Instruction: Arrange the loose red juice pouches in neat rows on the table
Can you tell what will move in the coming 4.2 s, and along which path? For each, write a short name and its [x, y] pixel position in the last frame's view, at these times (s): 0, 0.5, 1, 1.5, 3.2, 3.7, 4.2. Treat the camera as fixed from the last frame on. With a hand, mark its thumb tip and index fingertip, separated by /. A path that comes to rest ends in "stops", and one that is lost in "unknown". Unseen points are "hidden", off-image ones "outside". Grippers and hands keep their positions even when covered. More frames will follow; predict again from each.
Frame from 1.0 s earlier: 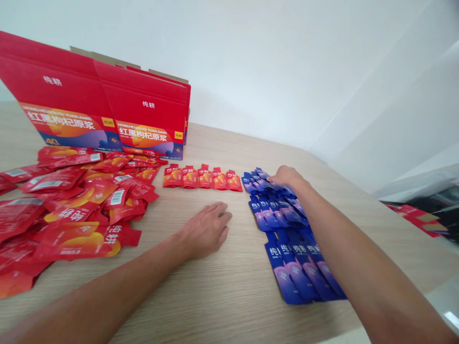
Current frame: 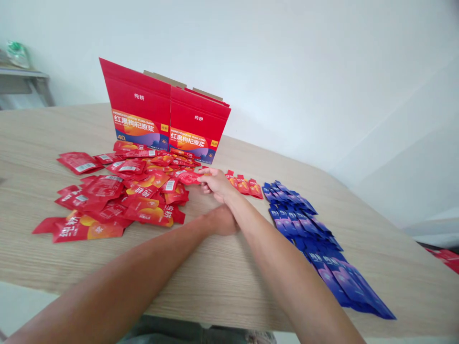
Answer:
red juice pouch: [189, 178] [242, 187] [250, 208] [247, 200] [259, 207] [257, 205] [266, 217]
right hand: [189, 177]/[198, 174] [249, 175]/[254, 174] [249, 181]/[257, 181] [243, 212]/[250, 209] [256, 213]/[263, 213] [249, 201]/[255, 199] [150, 232]/[161, 213]

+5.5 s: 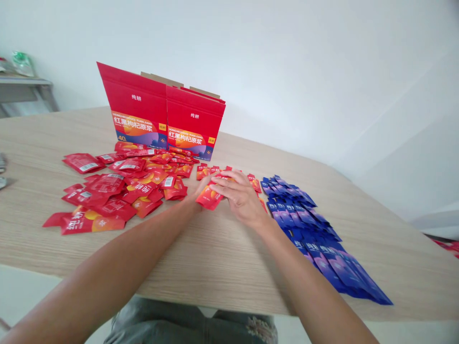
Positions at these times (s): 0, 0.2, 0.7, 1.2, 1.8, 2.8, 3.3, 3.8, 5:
red juice pouch: [211, 196] [228, 191] [241, 201] [245, 207] stops
red juice pouch: [176, 190] [176, 190] [176, 190] [176, 190] [176, 190] [176, 190] [176, 190] [174, 191] [213, 169]
right hand: [221, 191]/[207, 190] [239, 187]/[224, 187] [253, 185]/[252, 183] [247, 195]/[249, 189] [248, 192]/[252, 187] [252, 197]/[250, 191] [225, 184]/[223, 182] [170, 195]/[183, 187] [214, 171]/[224, 165]

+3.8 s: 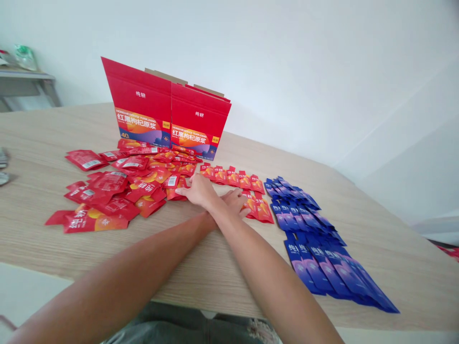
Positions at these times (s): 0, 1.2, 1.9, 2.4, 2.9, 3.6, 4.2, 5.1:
red juice pouch: [177, 190] [218, 170] [229, 192] [229, 202] [232, 203] stops
right hand: [173, 194]/[186, 187] [220, 171]/[229, 166] [236, 194]/[241, 189] [248, 185]/[251, 185] [252, 185]/[253, 185] [239, 204]/[237, 202] [251, 189]/[247, 191] [251, 194]/[246, 190]

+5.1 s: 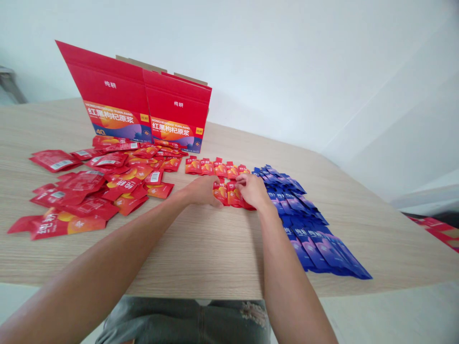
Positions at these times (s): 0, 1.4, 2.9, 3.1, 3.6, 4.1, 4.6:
red juice pouch: [159, 190] [159, 189] [201, 193] [201, 193] [205, 192] stops
right hand: [238, 184]/[233, 181] [160, 201]/[165, 181] [213, 183]/[215, 177] [205, 196]/[208, 184] [205, 206]/[206, 188] [207, 206]/[206, 190] [202, 194]/[206, 183]

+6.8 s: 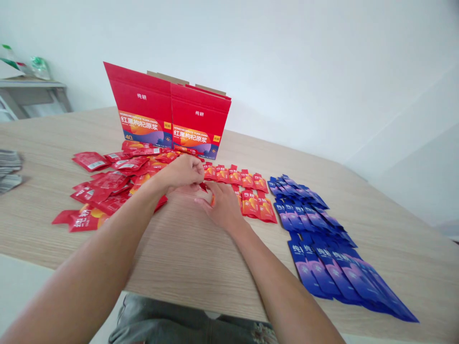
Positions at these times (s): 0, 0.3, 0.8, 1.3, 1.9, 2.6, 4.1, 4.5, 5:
red juice pouch: [203, 186] [208, 186] [193, 197] [196, 197] [199, 199] stops
red juice pouch: [185, 150] [185, 150] [185, 150] [185, 150] [185, 150] [186, 149] [221, 180] [222, 188] [244, 179]
left hand: [200, 181]/[202, 180] [206, 178]/[209, 173] [200, 185]/[197, 179] [193, 188]/[193, 187] [197, 195]/[195, 195] [180, 150]/[184, 146] [222, 177]/[212, 179] [223, 184]/[215, 185] [220, 184]/[217, 183]
right hand: [195, 198]/[202, 184] [206, 188]/[204, 185] [199, 201]/[194, 198] [200, 203]/[198, 201] [201, 203]/[197, 199] [198, 203]/[193, 193] [215, 201]/[220, 163] [218, 207]/[216, 169] [239, 196]/[239, 156]

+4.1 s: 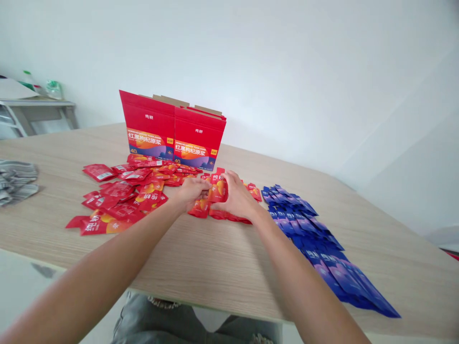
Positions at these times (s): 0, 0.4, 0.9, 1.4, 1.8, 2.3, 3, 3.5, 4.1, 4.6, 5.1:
red juice pouch: [218, 188] [220, 195] [239, 187] [254, 186] [251, 188] stops
red juice pouch: [176, 181] [176, 181] [176, 181] [176, 181] [176, 181] [176, 181] [176, 181] hidden hidden [208, 183] [213, 175]
left hand: [219, 186]/[210, 188] [220, 192]/[213, 193] [218, 192]/[215, 191] [220, 197]/[220, 198] [219, 197]/[219, 200] [218, 198]/[220, 202] [208, 190]/[211, 192] [199, 182]/[191, 179] [183, 178]/[181, 178] [215, 183]/[208, 183] [215, 184]/[211, 178]
right hand: [213, 207]/[217, 174] [216, 213]/[214, 179] [235, 204]/[234, 167] [251, 199]/[251, 172] [250, 199]/[249, 175] [248, 202]/[246, 177] [225, 200]/[224, 173] [197, 221]/[191, 203] [198, 220]/[191, 202] [203, 205]/[203, 168] [198, 200]/[209, 164]

